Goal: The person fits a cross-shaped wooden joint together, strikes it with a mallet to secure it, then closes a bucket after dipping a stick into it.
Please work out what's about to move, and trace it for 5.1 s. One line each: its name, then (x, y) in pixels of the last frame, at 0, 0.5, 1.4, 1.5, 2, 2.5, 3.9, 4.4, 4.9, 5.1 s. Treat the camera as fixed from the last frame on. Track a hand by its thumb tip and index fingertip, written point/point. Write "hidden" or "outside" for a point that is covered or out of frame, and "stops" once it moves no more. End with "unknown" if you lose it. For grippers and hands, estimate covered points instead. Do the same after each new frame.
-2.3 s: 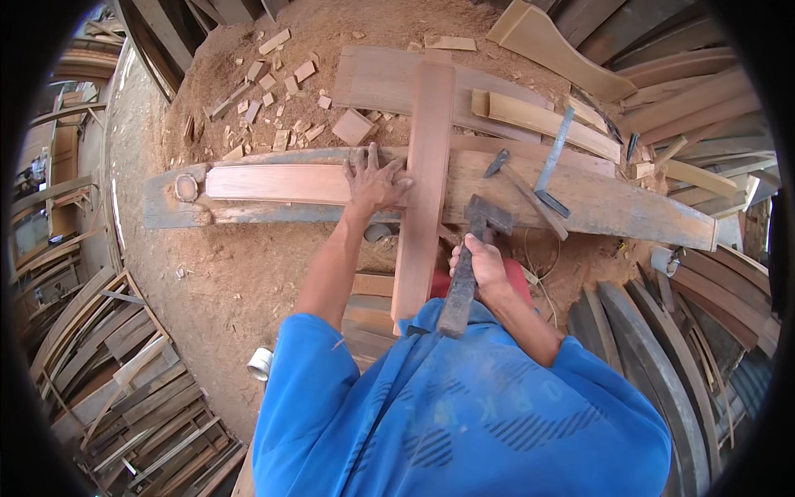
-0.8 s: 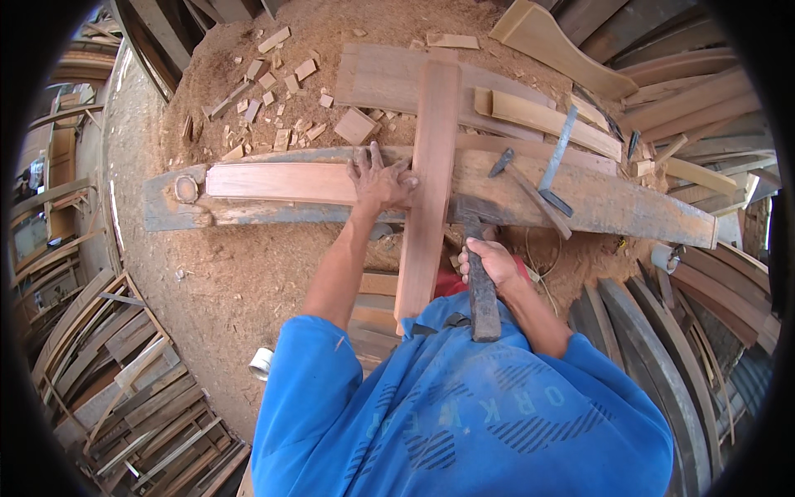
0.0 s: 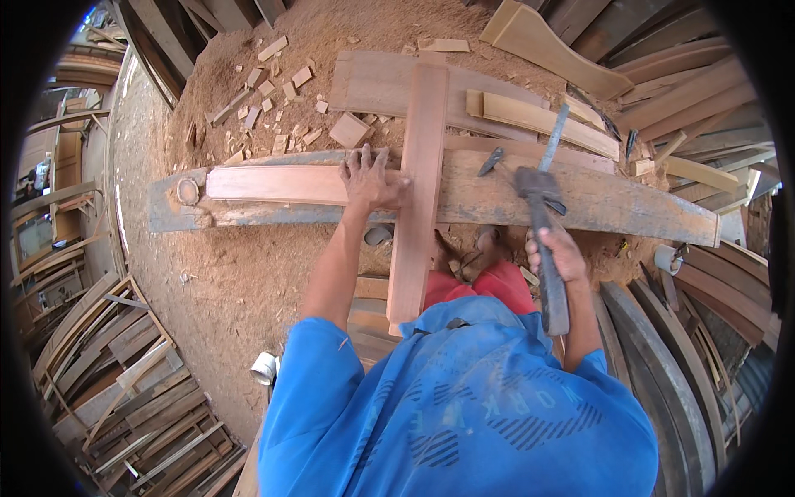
heavy dark mallet: (543, 230) (611, 224) (615, 207) stops
left hand: (406, 183)/(388, 148) (363, 165)/(332, 159) (379, 218)/(382, 219) (380, 224)/(379, 223) (430, 238)/(398, 207) (418, 223)/(388, 205) (427, 216)/(401, 202) (371, 205)/(369, 207) (422, 228)/(406, 219) (406, 223)/(428, 222)
right hand: (543, 229)/(534, 237) (606, 213)/(603, 218) (544, 179)/(550, 158) (508, 177)/(508, 159) (449, 189)/(440, 176) (547, 195)/(546, 188) (559, 188)/(560, 176) (331, 199)/(327, 147) (334, 197)/(324, 151) (333, 195)/(309, 141)

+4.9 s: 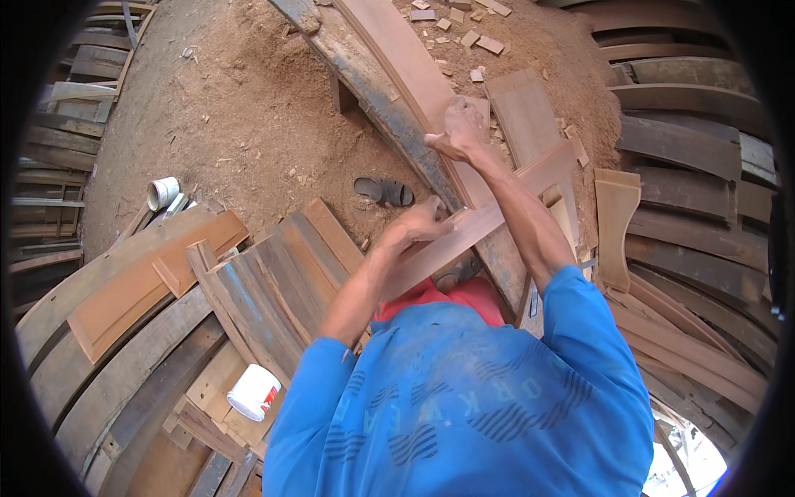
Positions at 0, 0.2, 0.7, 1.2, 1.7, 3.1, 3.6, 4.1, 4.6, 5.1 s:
T-shaped wooden joint assembly: (478, 196) (491, 196) (533, 190) (524, 176) (464, 126) (524, 155) (520, 157) (488, 155) (417, 125) (406, 123)
left hand: (452, 228)/(441, 209) (454, 215)/(458, 228) (505, 172)/(516, 199) (495, 154)/(507, 170) (428, 104)/(443, 113) (354, 49)/(450, 5) (410, 18)/outside outside outside outside
right hand: (433, 139)/(462, 104) (463, 144)/(494, 95) (623, 200)/(646, 126) (612, 198)/(630, 122) (545, 145)/(545, 84) (548, 201)/(548, 207) (578, 259)/(577, 262) (570, 295)/(567, 301) (568, 320)/(564, 320) (555, 330)/(554, 329)

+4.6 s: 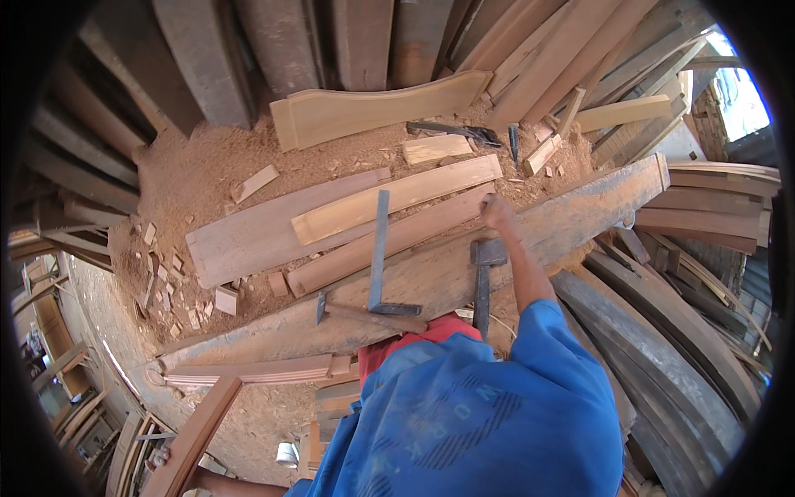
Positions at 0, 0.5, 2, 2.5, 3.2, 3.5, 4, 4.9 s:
T-shaped wooden joint assembly: (226, 389) (224, 401) (229, 397) (220, 404) (211, 430) (212, 427) (214, 424) (215, 419)
small wooden-handled hammer: (366, 317) (366, 317) (366, 317) (358, 344) (328, 350) stops
left hand: (161, 484)/(147, 457) (140, 465)/(133, 437) (160, 474)/(155, 458) (154, 464)/(152, 441) (150, 448)/(144, 438) (153, 452)/(150, 436) (152, 449)/(149, 431) (154, 440)/(147, 434)
right hand: (483, 203)/(484, 205) (513, 186)/(514, 184) (388, 153)/(387, 151) (308, 321)/(294, 319) (260, 379)/(257, 375) stops

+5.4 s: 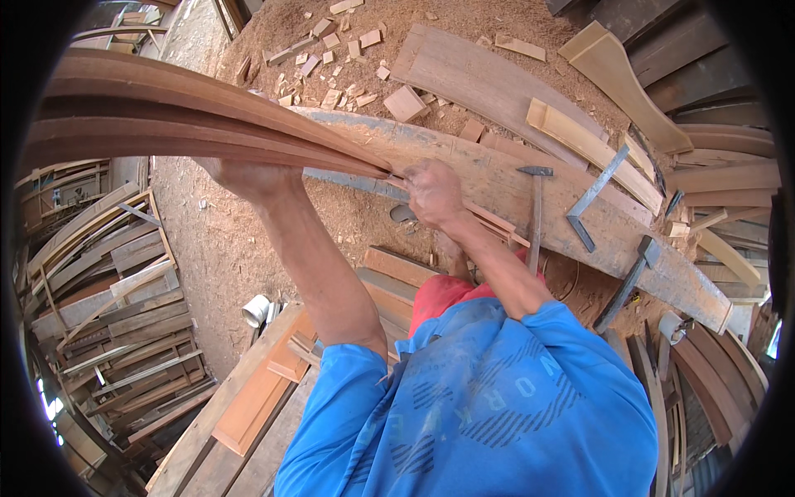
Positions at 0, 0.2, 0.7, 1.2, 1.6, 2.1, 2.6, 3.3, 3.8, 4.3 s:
T-shaped wooden joint assembly: (375, 165) (373, 167) (376, 168) (376, 169) (377, 168) (378, 167) (378, 168) (383, 166) (382, 163) (442, 133)
short pale pencil: (401, 178) (401, 178) (401, 178) (406, 177) (405, 177) (401, 177) (397, 178) (453, 191) (444, 219) (475, 143)
left hand: (199, 127)/(223, 103) (201, 124)/(221, 106) (195, 127)/(224, 105) (211, 107)/(223, 100) (203, 118)/(225, 103) (196, 133)/(211, 108) (189, 145)/(216, 115) (274, 136)/(169, 172) (268, 164)/(190, 148) (314, 202)/(201, 102)
right hand: (411, 185)/(407, 177) (405, 185)/(402, 177) (410, 184)/(409, 178) (413, 183)/(411, 179) (411, 184)/(409, 178) (402, 184)/(400, 177) (402, 183)/(400, 174) (463, 195)/(459, 194) (451, 224)/(447, 222) (497, 147)/(491, 138)

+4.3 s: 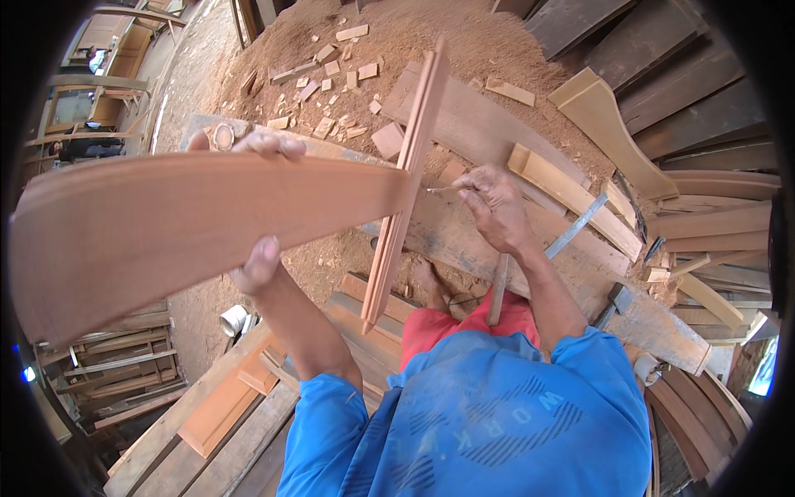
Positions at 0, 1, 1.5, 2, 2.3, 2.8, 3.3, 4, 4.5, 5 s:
T-shaped wooden joint assembly: (395, 190) (500, 132) (499, 135) (498, 132) (502, 135) (504, 142) (502, 142) (517, 171) (410, 211) (364, 205)
short pale pencil: (445, 189) hidden hidden hidden hidden hidden (466, 191) (487, 179) (469, 218) (423, 260)
left hand: (279, 241)/(195, 139) (379, 248)/(463, 217) (426, 270)/(475, 232) (427, 263)/(480, 227) (419, 252)/(494, 227) (415, 267)/(496, 231) (409, 267)/(493, 229) (429, 272)/(445, 100) (349, 212)/(273, 103) (324, 167)/(249, 114)
right hand: (465, 195)/(461, 185) (479, 188)/(467, 186) (473, 196)/(465, 192) (469, 197)/(464, 194) (468, 194)/(466, 190) (474, 191)/(466, 189) (473, 192)/(469, 191) (487, 180)/(481, 176) (477, 216)/(473, 211) (414, 287)/(432, 260)

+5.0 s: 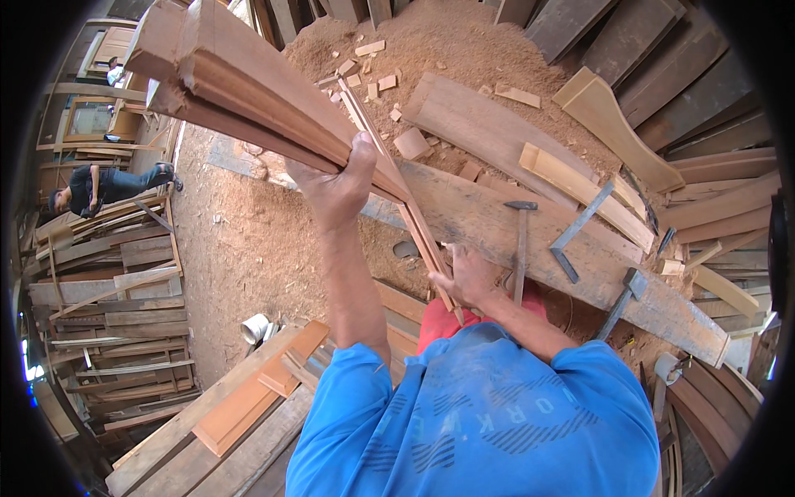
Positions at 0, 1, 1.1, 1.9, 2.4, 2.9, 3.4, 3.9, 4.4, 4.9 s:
T-shaped wooden joint assembly: (393, 186) (390, 200) (392, 202) (421, 228) (419, 230) (418, 228) (423, 226) stops
metal try square: (576, 225) (576, 225) (576, 225) (576, 225) (576, 225) (576, 225) (579, 230) (587, 179) (417, 172) (414, 179)
short pale pencil: (446, 246) hidden hidden hidden hidden (546, 191) (541, 247) stops
left hand: (364, 139)/(303, 97) (340, 61)/(363, 73) (335, 60)/(359, 70) (325, 147)/(338, 156) (334, 167)/(342, 187) (418, 236)/(413, 235) (426, 233)/(417, 231) (413, 236)/(410, 237) (430, 240)/(409, 230) (425, 240)/(409, 228)
right hand: (438, 273)/(454, 248) (505, 240)/(499, 217) (509, 236)/(503, 213) (506, 179)/(494, 166) (496, 172)/(485, 156) (560, 196)/(558, 193) (565, 272)/(574, 254) (563, 223)/(560, 207) (456, 190)/(449, 187) (460, 194)/(453, 191)

